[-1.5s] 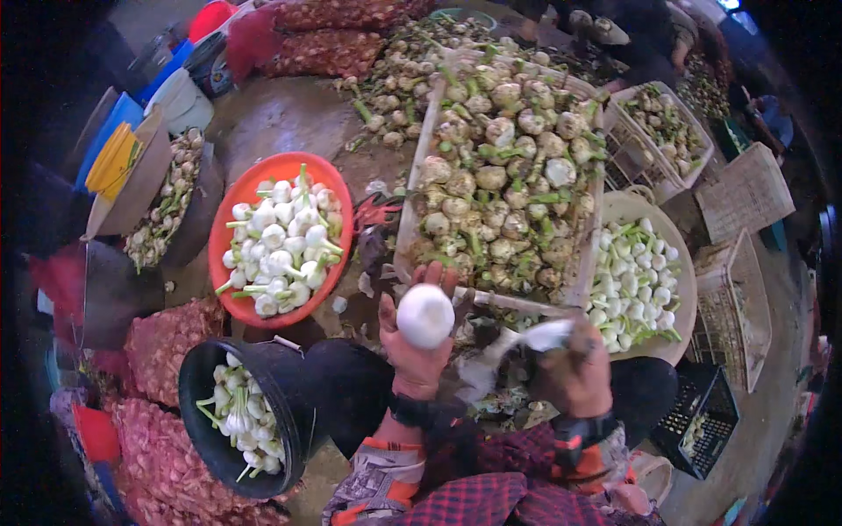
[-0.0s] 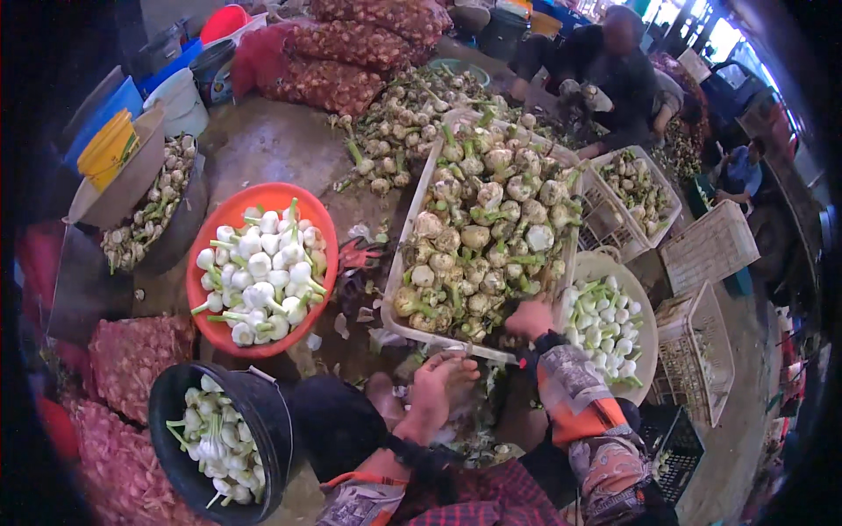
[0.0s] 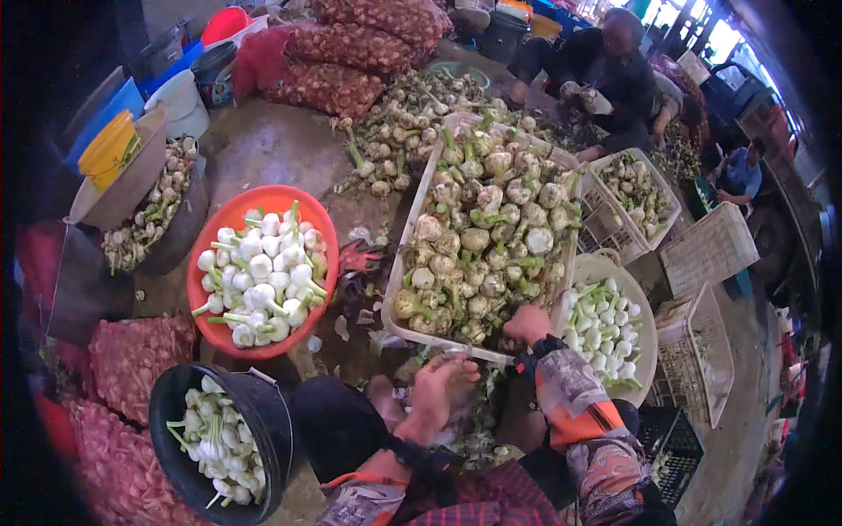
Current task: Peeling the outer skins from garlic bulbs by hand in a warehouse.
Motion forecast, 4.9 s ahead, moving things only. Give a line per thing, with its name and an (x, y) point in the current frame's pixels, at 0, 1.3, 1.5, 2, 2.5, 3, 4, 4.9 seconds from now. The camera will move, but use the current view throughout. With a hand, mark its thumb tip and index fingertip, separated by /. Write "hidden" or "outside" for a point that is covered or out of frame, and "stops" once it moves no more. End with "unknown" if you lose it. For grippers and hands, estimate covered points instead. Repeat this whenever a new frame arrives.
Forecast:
garlic bulb: hidden (467, 398) (477, 381) (450, 397) (468, 388) (419, 367) hidden hidden
left hand: (448, 361)/(457, 355) (438, 383)/(478, 361) (454, 378)/(446, 359) (418, 369)/(455, 350) (475, 397)/(475, 356) (378, 345)/(419, 324) (461, 349)/(470, 345) (438, 329)/(459, 329)
right hand: (511, 323)/(521, 318) (494, 385)/(491, 367) (501, 384)/(502, 369) (491, 385)/(487, 379) (487, 416)/(484, 398) (534, 433)/(524, 427) (489, 173)/(493, 168) (483, 225)/(488, 186)

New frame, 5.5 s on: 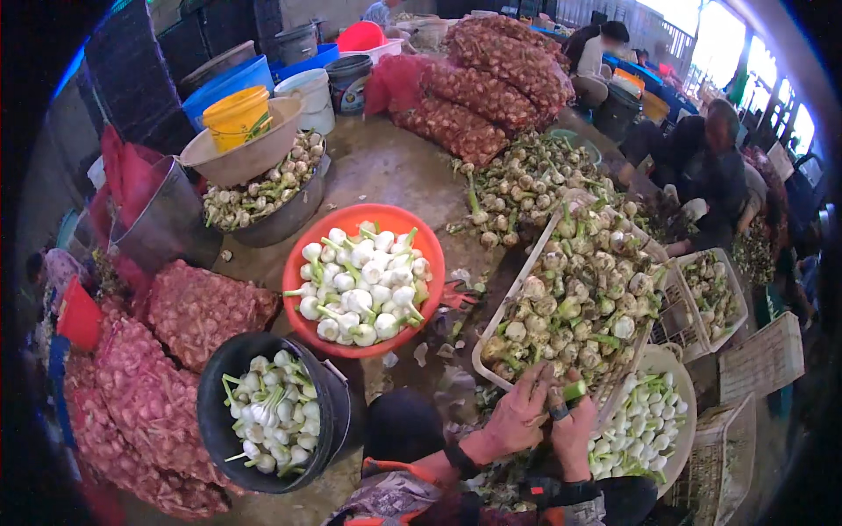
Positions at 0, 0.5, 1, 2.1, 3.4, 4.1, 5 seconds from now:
garlic bulb: (555, 396) (549, 404) (552, 407) (530, 410) hidden hidden hidden
small peeling knife: (558, 410) (564, 423) hidden hidden hidden (539, 393) (552, 410)
left hand: (541, 419)/(544, 367) (537, 421)/(542, 361) (536, 390)/(538, 380) (542, 410)/(545, 388) (533, 455)/(527, 421) (529, 401)/(514, 370) (529, 415)/(525, 380)
right hand: (547, 395)/(561, 376) (557, 408)/(569, 384) (570, 407)/(572, 394) (527, 439)/(538, 420) (563, 321)/(556, 303) (531, 377)/(531, 367) (546, 401)/(548, 380)

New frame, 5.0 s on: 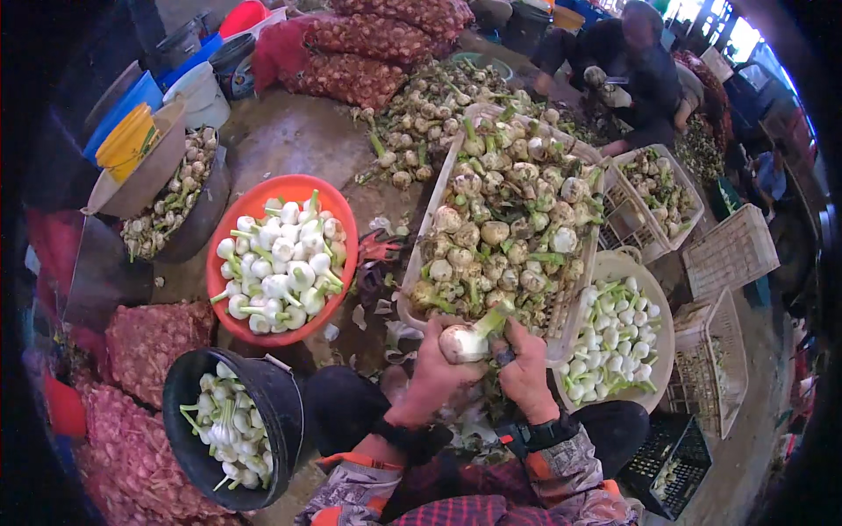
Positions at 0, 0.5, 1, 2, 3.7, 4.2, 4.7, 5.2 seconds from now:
garlic bulb: (463, 343) (479, 350) (470, 362) (449, 350) (456, 363) (456, 378) (456, 390) (456, 402)
garlic bulb: hidden hidden hidden hidden (542, 255) (503, 299) (456, 350) (487, 369)
small peeling knife: (500, 351) (509, 362) (507, 358) (503, 349) hidden hidden hidden (532, 376)
left hand: (475, 363)/(460, 322) (471, 341)/(464, 321) (454, 332)/(468, 311) (429, 323)/(461, 326) (458, 331)/(461, 321) (517, 342)/(513, 320) (505, 334)/(499, 321) (448, 340)/(479, 348)
right hand: (491, 342)/(487, 317) (498, 349)/(495, 335) (504, 392)/(496, 376) (553, 364)/(539, 355) (544, 256)/(547, 248) (482, 343)/(476, 315) (447, 353)/(448, 341) (518, 365)/(518, 347)

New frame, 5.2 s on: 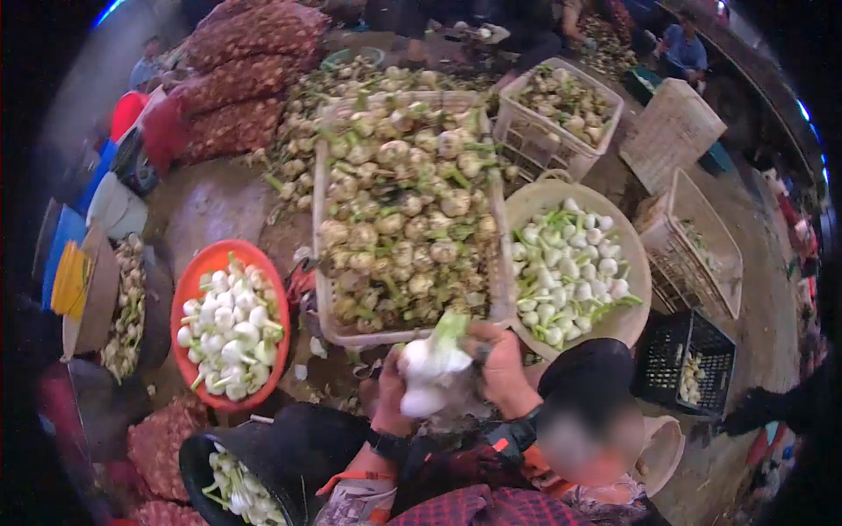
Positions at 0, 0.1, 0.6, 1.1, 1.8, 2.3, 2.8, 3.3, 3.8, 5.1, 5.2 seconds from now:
garlic bulb: (420, 400) (420, 383) (420, 383) (414, 380) (405, 379) (400, 378) (413, 381) (424, 390) (315, 352) hidden hidden
garlic bulb: (432, 359) (442, 341) (436, 350) (429, 346) (413, 338) (401, 335) (417, 339) (443, 356) hidden hidden hidden
small peeling knife: (476, 350) (479, 346) hidden hidden hidden hidden hidden hidden hidden (437, 348) (448, 354)
left hand: (386, 344)/(421, 339) (393, 350)/(408, 343) (405, 354)/(404, 349) (425, 365)/(419, 357) (382, 348)/(393, 337) (374, 347)/(387, 337) (388, 351)/(402, 345) (417, 358)/(419, 351) (275, 351)/(287, 335) (428, 359)/(400, 334) (438, 367)/(410, 338)
right hand: (455, 346)/(450, 327) (462, 341)/(457, 323) (496, 313)/(487, 296) (458, 367)/(449, 347) (456, 355)/(449, 322) (462, 407)/(455, 401) (443, 368)/(436, 351) (462, 389)/(454, 342) (521, 265)/(538, 244) (422, 340)/(421, 321) (428, 346)/(422, 332)

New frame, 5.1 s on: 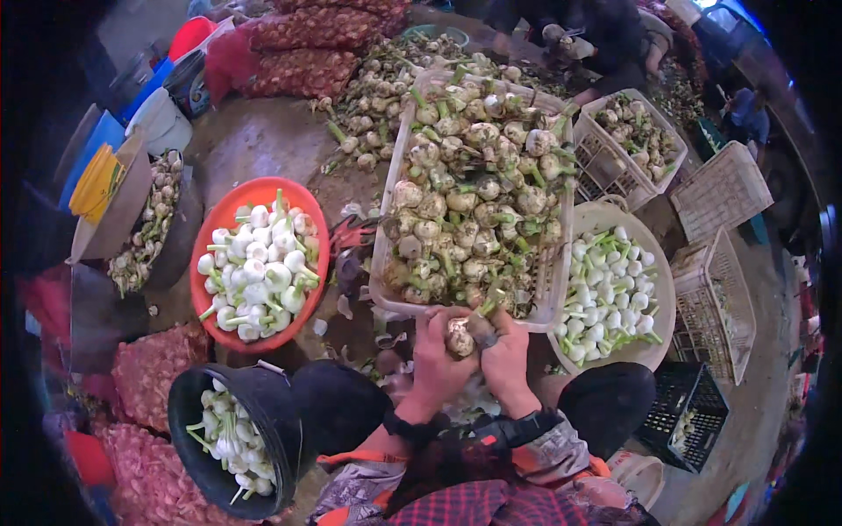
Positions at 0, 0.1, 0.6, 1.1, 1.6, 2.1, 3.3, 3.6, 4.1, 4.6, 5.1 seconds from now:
garlic bulb: (460, 338) (464, 344) (470, 356) (467, 353) (460, 361) (449, 347) (461, 356) (454, 360) (443, 346) (449, 350) (440, 357)
garlic bulb: hidden hidden hidden hidden hidden hidden hidden hidden hidden (490, 276) (462, 317)
small peeling knife: (483, 334) (492, 343) (502, 354) (494, 366) (491, 376) hidden (484, 369) (482, 372) (486, 353) (490, 334) (493, 316)
left hand: (472, 343)/(454, 311) (479, 353)/(462, 317) (454, 342)/(477, 331) (482, 368)/(468, 323) (444, 328)/(474, 340) (429, 327)/(448, 326) (461, 352)/(459, 308) (463, 365)/(450, 308) (416, 324)/(440, 298) (449, 332)/(428, 292) (479, 332)/(453, 296)
right hand: (471, 323)/(472, 304) (475, 330)/(471, 315) (491, 339)/(488, 319) (479, 364)/(475, 348) (479, 377)/(474, 357) (482, 352)/(469, 346) (489, 374)/(477, 356) (480, 378)/(472, 356) (513, 315)/(505, 287) (511, 283)/(514, 268) (479, 299)/(476, 284)

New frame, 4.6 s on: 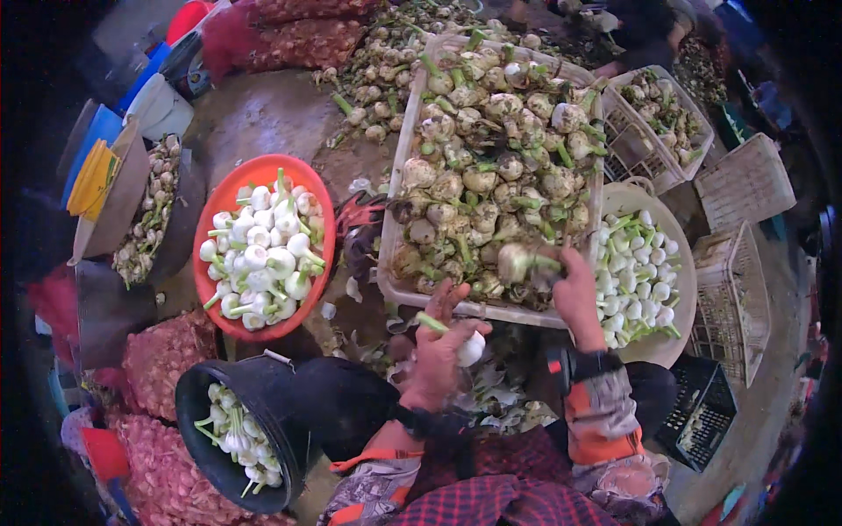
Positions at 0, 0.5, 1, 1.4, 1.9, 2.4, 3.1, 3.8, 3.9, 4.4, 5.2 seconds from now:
garlic bulb: (468, 347) (459, 357) (447, 369) (422, 387) (453, 420) (449, 411) (446, 424) (420, 389) (414, 391) (318, 354) (490, 389)
garlic bulb: (514, 263) (485, 313) (469, 326) (465, 342) (487, 387) (486, 375) (485, 376) (450, 338) (443, 340) hidden hidden
small peeling knife: (514, 334) (519, 314) (511, 320) (511, 373) (509, 427) (511, 406) (514, 374) hidden hidden hidden (525, 341)
left hand: (470, 329)/(447, 281) (502, 329)/(476, 290) (453, 318)/(463, 294) (411, 344)/(413, 329) (470, 401)/(465, 383) (450, 385)/(453, 368) (458, 401)/(461, 391) (400, 345)/(412, 332) (397, 351)/(406, 336) (294, 312)/(309, 289) (501, 367)/(481, 316)
right hand: (537, 272)/(541, 255) (504, 295)/(501, 275) (497, 314)/(490, 288) (492, 371)/(495, 338) (496, 419)/(491, 394) (519, 370)/(521, 353) (512, 379)/(513, 357) (494, 350)/(484, 323) (470, 340)/(465, 321) (547, 224)/(542, 195) (508, 326)/(504, 308)

